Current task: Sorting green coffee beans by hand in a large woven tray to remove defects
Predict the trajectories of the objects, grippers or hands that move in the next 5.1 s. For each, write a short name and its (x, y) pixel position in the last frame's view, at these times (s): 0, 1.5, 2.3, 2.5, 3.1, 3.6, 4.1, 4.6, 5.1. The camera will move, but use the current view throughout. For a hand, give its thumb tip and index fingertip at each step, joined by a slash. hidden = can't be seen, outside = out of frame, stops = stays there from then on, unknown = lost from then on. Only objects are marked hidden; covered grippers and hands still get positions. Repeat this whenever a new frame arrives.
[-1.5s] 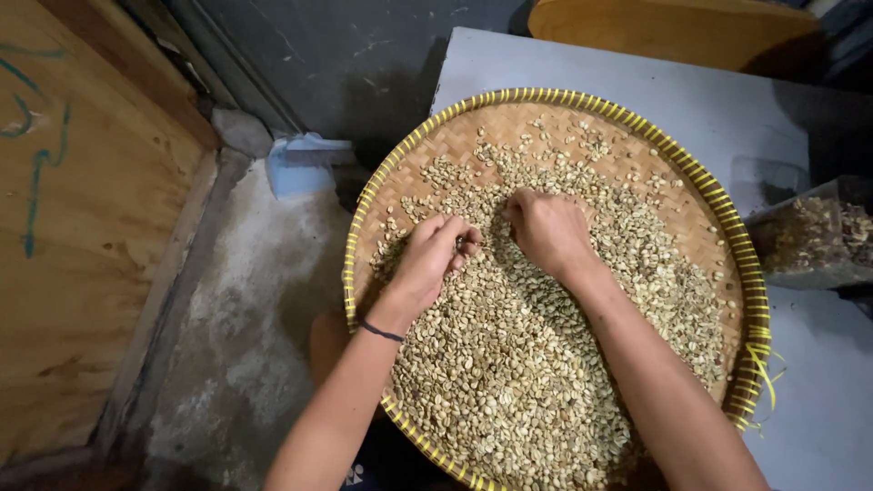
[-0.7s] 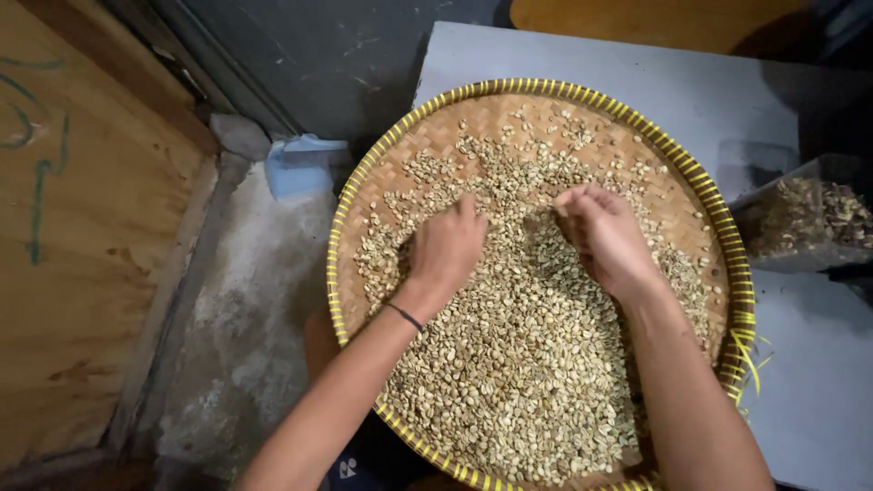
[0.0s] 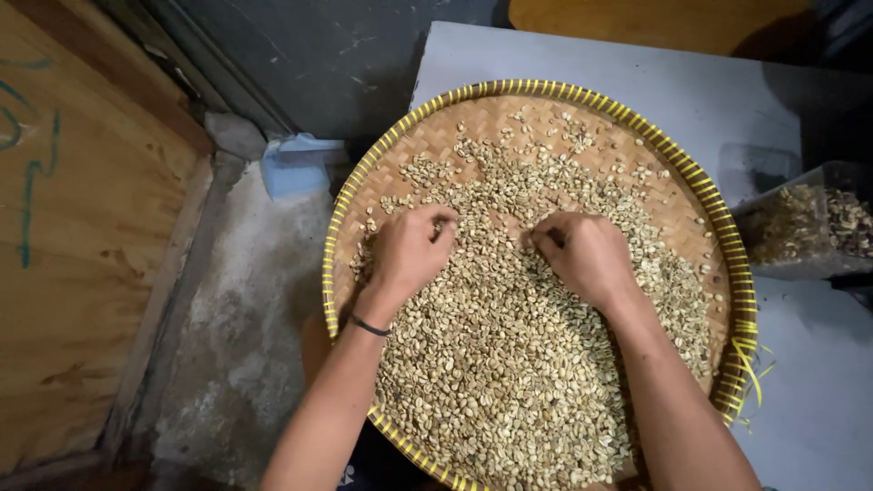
left hand: (449, 236)/(459, 226) (431, 200)/(440, 209) (446, 247)/(453, 242) (449, 242)/(454, 242) (436, 206)/(442, 218) (484, 245)/(493, 244) (480, 249)/(487, 239) (468, 288)/(478, 282) (473, 275)/(471, 287)
right hand: (535, 248)/(533, 242) (498, 224)/(497, 223) (495, 253)/(488, 250) (519, 205)/(513, 218) (495, 219)/(487, 206) (542, 213)/(537, 215) (538, 281)/(533, 274) (549, 254)/(542, 258) (511, 261)/(501, 255)

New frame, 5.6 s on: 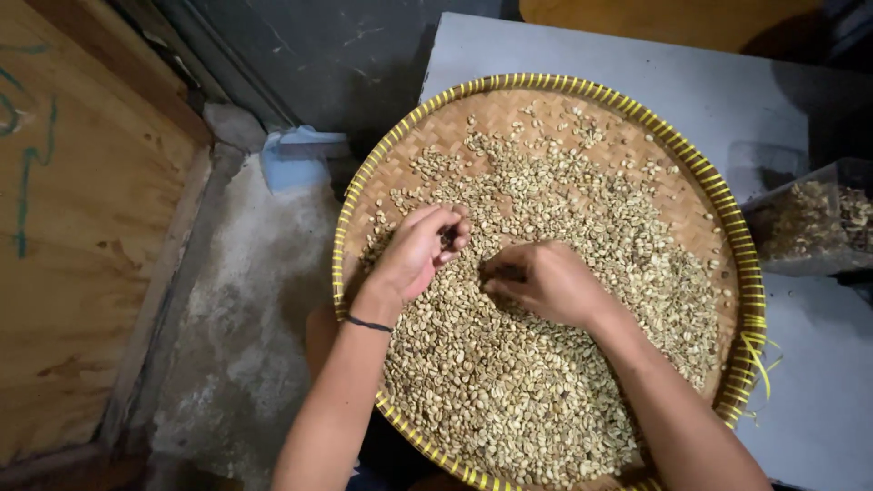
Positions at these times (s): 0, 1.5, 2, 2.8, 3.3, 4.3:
left hand: (458, 214)/(469, 216) (452, 199)/(458, 214) (442, 215)/(435, 219) (467, 219)/(468, 217) (420, 242)/(429, 240) (412, 263)/(408, 245)
right hand: (490, 287)/(482, 278) (553, 239)/(546, 237) (494, 270)/(491, 262) (503, 270)/(494, 256) (516, 260)/(511, 248) (427, 237)/(425, 230)

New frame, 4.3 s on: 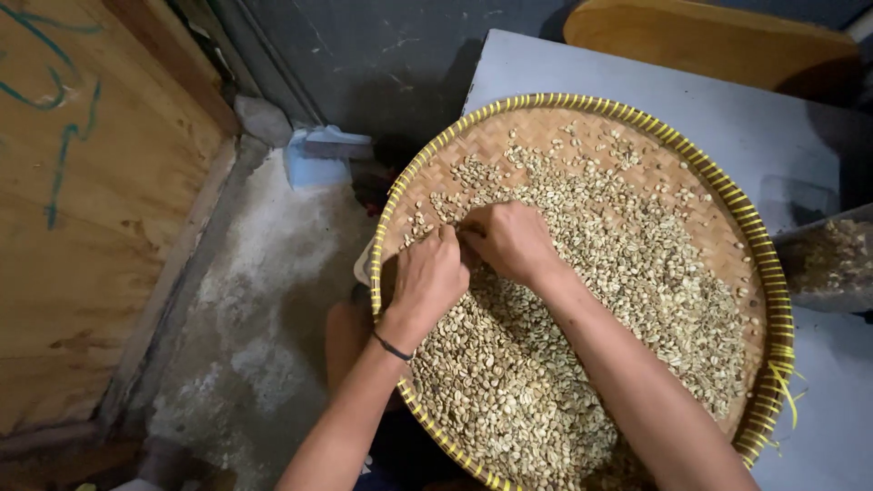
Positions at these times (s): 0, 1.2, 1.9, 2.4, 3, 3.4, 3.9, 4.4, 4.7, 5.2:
left hand: (452, 263)/(448, 246) (496, 240)/(501, 242) (522, 247)/(528, 241) (520, 245)/(528, 250) (552, 278)/(558, 280) (536, 246)/(538, 254) (546, 259)/(551, 259) (531, 263)/(537, 264) (524, 237)/(525, 244) (515, 243)/(522, 244)
right hand: (467, 240)/(464, 233) (596, 221)/(583, 223) (549, 268)/(538, 258) (590, 271)/(577, 262) (580, 271)/(569, 261) (583, 282)/(574, 276) (584, 282)/(578, 281) (584, 265)/(570, 264) (563, 273)/(551, 264) (552, 288)/(556, 276)

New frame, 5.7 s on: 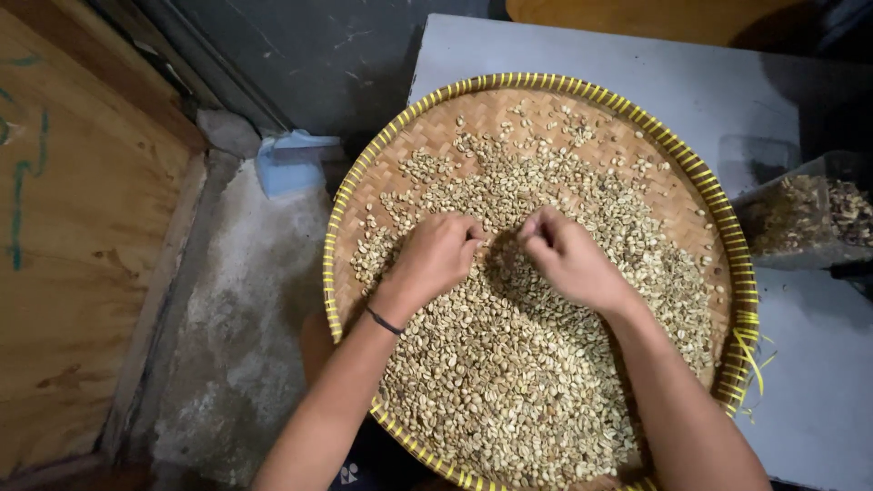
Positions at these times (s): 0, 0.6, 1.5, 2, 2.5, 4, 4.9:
left hand: (470, 248)/(479, 248) (469, 225)/(478, 233) (487, 262)/(498, 260) (460, 214)/(469, 218) (480, 242)/(495, 239) (478, 232)/(488, 236) (526, 297)/(533, 292)
right hand: (529, 247)/(523, 246) (560, 246)/(542, 259) (554, 242)/(545, 235) (536, 263)/(527, 252) (530, 259)/(525, 250) (523, 276)/(517, 275) (559, 247)/(550, 265)

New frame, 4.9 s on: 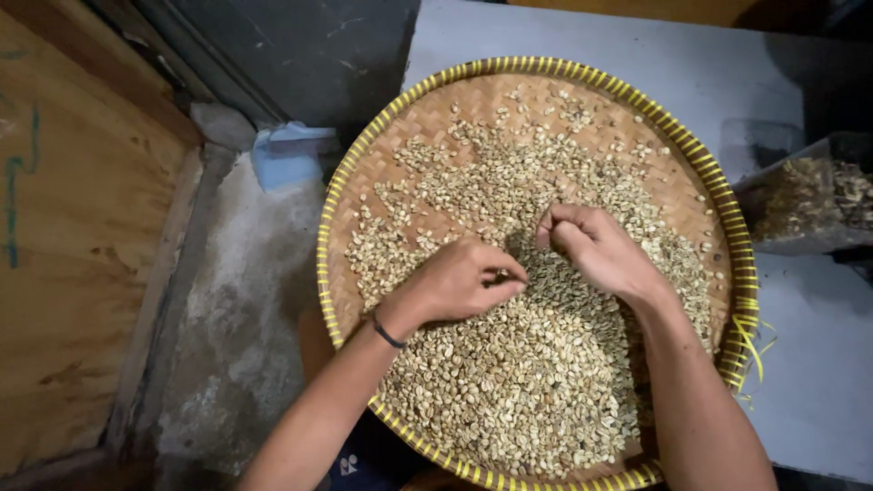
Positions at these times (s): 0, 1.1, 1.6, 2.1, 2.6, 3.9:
left hand: (520, 286)/(527, 280) (530, 265)/(537, 262) (492, 208)/(502, 222) (505, 257)/(519, 249) (502, 226)/(501, 233) (517, 262)/(511, 261)
right hand: (553, 235)/(544, 253) (573, 236)/(575, 243) (567, 265)/(562, 261) (576, 232)/(568, 242) (575, 222)/(558, 232) (574, 214)/(567, 225)

